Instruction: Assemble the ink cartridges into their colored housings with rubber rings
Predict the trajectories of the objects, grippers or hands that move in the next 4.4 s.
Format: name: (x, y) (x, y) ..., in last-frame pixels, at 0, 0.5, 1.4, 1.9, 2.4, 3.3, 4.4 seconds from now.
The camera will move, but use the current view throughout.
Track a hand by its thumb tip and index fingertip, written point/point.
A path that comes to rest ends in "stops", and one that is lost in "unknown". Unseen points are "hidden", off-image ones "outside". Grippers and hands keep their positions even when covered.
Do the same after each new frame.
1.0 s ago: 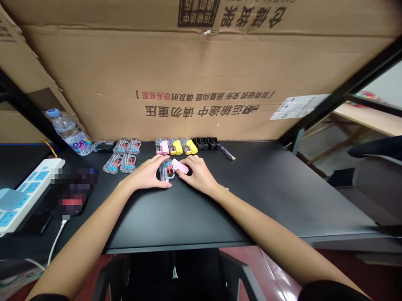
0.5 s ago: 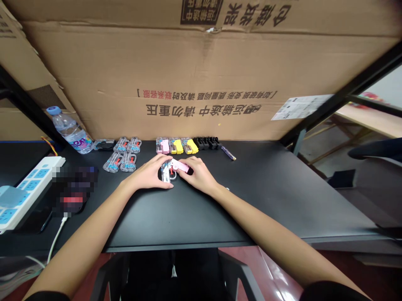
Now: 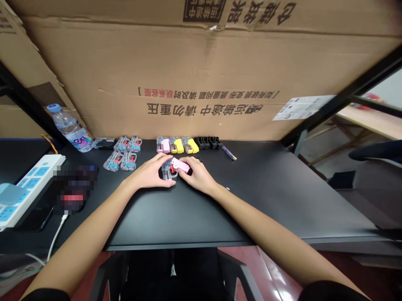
clear ink cartridge: (168, 171) (168, 171) (168, 172) (168, 173) (168, 172) (167, 167) (169, 156)
left hand: (174, 183)/(176, 157) (172, 184)/(176, 157) (171, 185)/(177, 159) (172, 185)/(177, 160) (172, 186)/(177, 159) (172, 178)/(175, 152) (172, 162)/(170, 155)
right hand: (178, 169)/(177, 163) (177, 171)/(175, 164) (177, 171)/(177, 165) (177, 170)/(176, 165) (178, 171)/(176, 165) (179, 168)/(174, 158) (184, 156)/(178, 159)

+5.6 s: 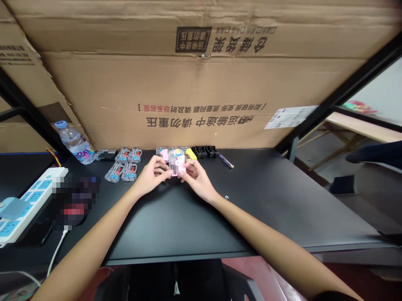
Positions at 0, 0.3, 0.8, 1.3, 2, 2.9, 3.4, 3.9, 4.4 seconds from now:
clear ink cartridge: (176, 161) (170, 158) (171, 158) (171, 163) (170, 163) (169, 163) (177, 155) (190, 148) (185, 151)
pink cartridge housing: (181, 168) (182, 161) (183, 161) (176, 169) (175, 168) (174, 168) (183, 159) (194, 152) (189, 153)
left hand: (173, 173)/(164, 166) (167, 166)/(163, 160) (168, 168)/(160, 156) (173, 176)/(168, 158) (176, 177)/(170, 162) (174, 175)/(169, 162) (173, 172)/(175, 163) (174, 178)/(176, 168) (174, 179)/(176, 168)
right hand: (178, 172)/(185, 170) (184, 165)/(187, 159) (181, 167)/(179, 168) (176, 173)/(176, 176) (176, 173)/(176, 181) (175, 173)/(176, 180) (186, 165)/(185, 170) (195, 156)/(192, 159) (191, 158)/(188, 162)

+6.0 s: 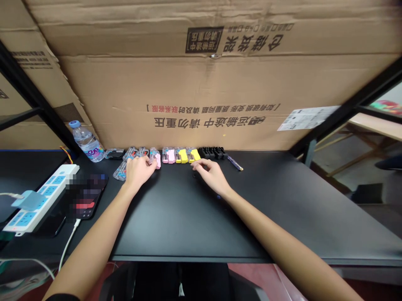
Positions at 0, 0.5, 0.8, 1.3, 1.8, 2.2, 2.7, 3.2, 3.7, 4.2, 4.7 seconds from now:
black cartridge housing: (202, 152) (202, 152) (202, 152) (202, 152) (202, 152) (202, 152) (206, 157) (208, 159) (198, 168) (182, 178) (181, 184)
left hand: (155, 160)/(151, 168) (155, 157)/(152, 162) (161, 165)/(161, 164) (145, 156)/(146, 156) (161, 170)/(153, 178) (174, 170)/(161, 180) (172, 176)/(162, 179) (168, 175)/(160, 177) (178, 176)/(176, 167) (187, 189)/(183, 170) (183, 197)/(184, 176)
right hand: (195, 164)/(191, 167) (199, 164)/(195, 166) (199, 164)/(196, 166) (199, 164)/(196, 167) (214, 161)/(209, 155) (211, 162)/(203, 153) (212, 161)/(207, 157) (213, 163)/(213, 164) (198, 167)/(202, 164) (184, 176)/(186, 173) (194, 175)/(192, 174)

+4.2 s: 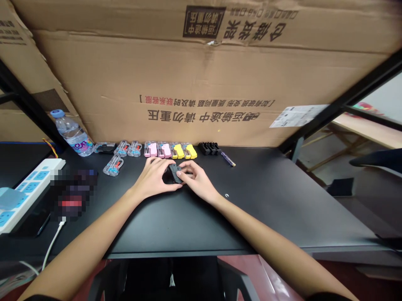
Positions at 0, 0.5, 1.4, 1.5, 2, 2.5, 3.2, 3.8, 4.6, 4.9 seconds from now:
black cartridge housing: (175, 173) (175, 180) (173, 178) (172, 178) (174, 179) (174, 179) (175, 177) (174, 176) (178, 178) (179, 181)
left hand: (180, 185)/(176, 165) (176, 193)/(178, 172) (174, 190)/(175, 171) (174, 189)/(175, 171) (176, 190)/(176, 170) (177, 190)/(177, 170) (174, 172)/(177, 161) (175, 186)/(179, 160) (176, 184)/(175, 170) (179, 189)/(178, 173)
right hand: (177, 172)/(180, 168) (188, 170)/(186, 169) (182, 175)/(183, 174) (179, 175)/(179, 172) (175, 175)/(176, 172) (176, 173)/(179, 172) (177, 179)/(177, 175) (179, 177)/(181, 181) (190, 175)/(190, 176) (188, 177)/(185, 176)

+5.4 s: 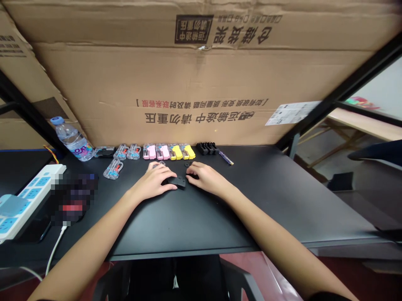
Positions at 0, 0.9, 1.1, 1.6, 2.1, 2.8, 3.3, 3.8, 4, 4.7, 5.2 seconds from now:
clear ink cartridge: (160, 165) (160, 165) (160, 165) (160, 165) (160, 165) (160, 165) (160, 165) (161, 174) (162, 175) (166, 167) (165, 164)
black cartridge housing: (178, 182) (177, 182) (177, 182) (177, 182) (178, 183) (178, 181) (184, 182) (186, 179) (188, 179) (187, 175) (188, 175)
small black rubber ring: hidden (187, 175) (185, 173) (178, 174) (176, 176) hidden hidden hidden hidden hidden hidden
left hand: (178, 187)/(177, 179) (176, 186)/(176, 179) (176, 187)/(177, 179) (176, 187)/(177, 180) (177, 189)/(175, 180) (169, 170)/(167, 172) (155, 163)/(155, 164) (167, 175)/(159, 170) (169, 175)/(158, 177) (170, 170)/(168, 169) (170, 167)/(168, 169)
right hand: (188, 177)/(187, 176) (190, 176)/(187, 177) (189, 176)/(185, 175) (180, 176)/(176, 174) (177, 179)/(174, 177) (179, 176)/(178, 176) (186, 172)/(182, 172) (181, 180)/(178, 176) (182, 182)/(180, 175) (180, 181)/(177, 168) (181, 178)/(181, 169)

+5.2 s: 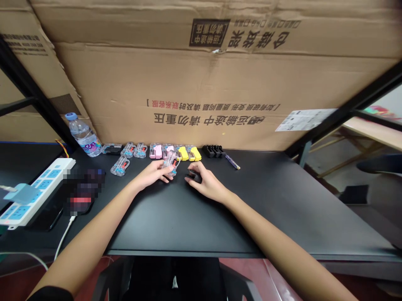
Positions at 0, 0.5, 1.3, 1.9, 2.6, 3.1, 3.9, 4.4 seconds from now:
clear ink cartridge: (171, 164) (171, 164) (176, 169) (178, 170) (179, 170) (179, 170) (177, 173) (177, 174)
black cartridge housing: (194, 176) (189, 175) (187, 177) (188, 179) (190, 178) (190, 177) (187, 170) (187, 172)
left hand: (176, 167)/(173, 168) (177, 166)/(174, 168) (180, 176)/(178, 173) (182, 178)/(181, 174) (180, 180)/(181, 177) (181, 179)/(180, 176) (178, 165)/(174, 170) (179, 166)/(171, 173)
right hand: (187, 179)/(187, 169) (184, 180)/(182, 170) (181, 179)/(182, 171) (181, 182)/(179, 169) (181, 180)/(178, 171) (181, 179)/(180, 171) (189, 167)/(187, 167) (188, 168)/(185, 169)

